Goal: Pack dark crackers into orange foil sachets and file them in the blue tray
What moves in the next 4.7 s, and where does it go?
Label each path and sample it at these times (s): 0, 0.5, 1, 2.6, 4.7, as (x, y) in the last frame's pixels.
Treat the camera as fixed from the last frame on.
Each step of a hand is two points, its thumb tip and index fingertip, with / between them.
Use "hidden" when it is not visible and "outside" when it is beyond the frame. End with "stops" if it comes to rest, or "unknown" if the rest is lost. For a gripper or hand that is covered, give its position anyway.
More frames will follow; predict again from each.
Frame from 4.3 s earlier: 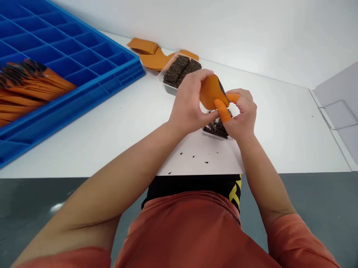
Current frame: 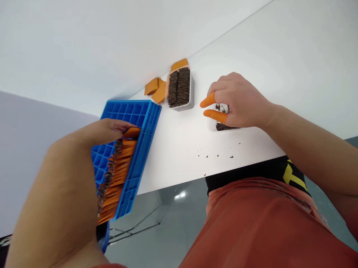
orange foil sachet: (131, 132) (129, 138) (131, 141) (123, 133) (129, 137)
left hand: (127, 136)/(137, 130) (124, 134)/(132, 138) (142, 144)/(137, 136) (114, 136)/(119, 133) (145, 140)/(135, 138)

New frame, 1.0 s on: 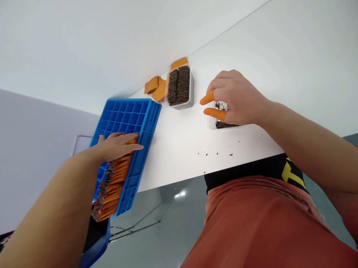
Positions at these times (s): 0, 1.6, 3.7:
orange foil sachet: (131, 140) (123, 132) (129, 135)
left hand: (142, 142)/(137, 135) (114, 134)/(119, 131) (145, 139)/(135, 136)

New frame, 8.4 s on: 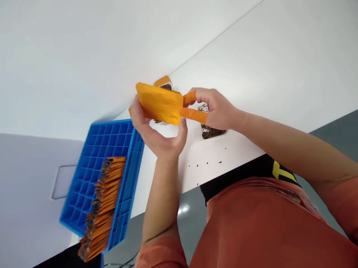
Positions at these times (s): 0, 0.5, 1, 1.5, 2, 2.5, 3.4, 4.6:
orange foil sachet: (157, 103) (162, 108) (149, 108) (163, 113) (184, 122) (192, 113) (195, 122) (187, 120)
orange foil sachet: (163, 104) (177, 109) (192, 72) (230, 71) (225, 74) stops
left hand: (185, 123)/(137, 101) (184, 126)/(137, 106) (146, 114)/(134, 113) (160, 114)/(156, 111) (183, 119)/(164, 107) (197, 120)/(182, 111) (216, 139)/(186, 114) (209, 126)/(172, 116)
right hand: (176, 113)/(177, 110) (174, 112)/(191, 109) (193, 66)/(203, 76) (233, 76)/(227, 72) (191, 113)/(185, 99) (184, 122)/(203, 109) (191, 151)/(204, 121) (193, 117)/(200, 114)

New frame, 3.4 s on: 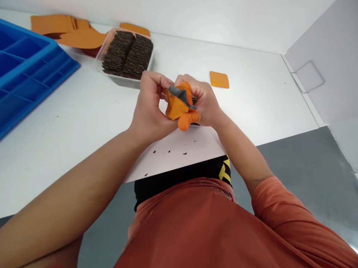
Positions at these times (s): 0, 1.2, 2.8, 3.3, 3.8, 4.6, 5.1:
orange foil sachet: (178, 101) (169, 95) (193, 97) (191, 96) (195, 94) (195, 79) (187, 102)
left hand: (193, 129)/(169, 89) (191, 113)/(151, 78) (195, 126)/(190, 102) unknown
right hand: (163, 130)/(186, 105) (178, 96)/(185, 97) (182, 95)/(207, 93) (186, 102)/(203, 98) unknown

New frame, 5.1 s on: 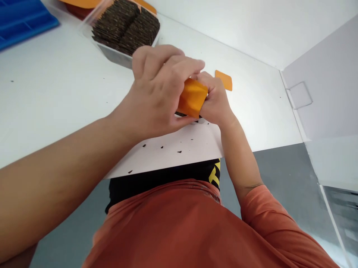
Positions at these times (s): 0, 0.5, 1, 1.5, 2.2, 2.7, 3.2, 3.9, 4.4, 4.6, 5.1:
orange foil sachet: (192, 97) (173, 81) (165, 74) (160, 70) (164, 73) (164, 74) (164, 74) (165, 69) (165, 65) (175, 74) (163, 62)
dark rectangular cracker: hidden hidden hidden hidden hidden (207, 87) (205, 61) (190, 63) (193, 72) (194, 74) hidden
left hand: (193, 114)/(198, 68) (190, 104)/(180, 69) (190, 97)/(173, 62) (193, 89)/(167, 60) (191, 90)/(167, 65) (187, 114)/(168, 65) (186, 113)/(168, 63) unknown
right hand: (181, 101)/(197, 101) (184, 80)/(179, 77) (192, 78)/(184, 89) (195, 83)/(195, 88) (197, 93)/(199, 94) (206, 79)/(208, 82) (212, 61)/(205, 51) (206, 58)/(193, 59) (196, 69)/(186, 67) (195, 69)/(185, 67) (182, 73)/(174, 70)

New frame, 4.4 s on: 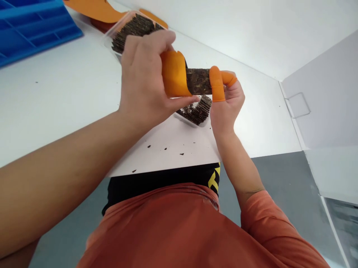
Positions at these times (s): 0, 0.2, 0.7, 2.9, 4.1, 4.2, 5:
orange foil sachet: (175, 74) (182, 82) (173, 71) outside outside outside outside
left hand: (198, 104)/(175, 40) (202, 111)/(186, 54) (197, 102)/(173, 42) outside outside outside unknown
right hand: (202, 78)/(192, 76) (201, 78)/(192, 76) (189, 81)/(182, 79) (178, 101)/(176, 97) (174, 108)/(169, 104) (174, 108)/(169, 104) (178, 102)/(173, 104)

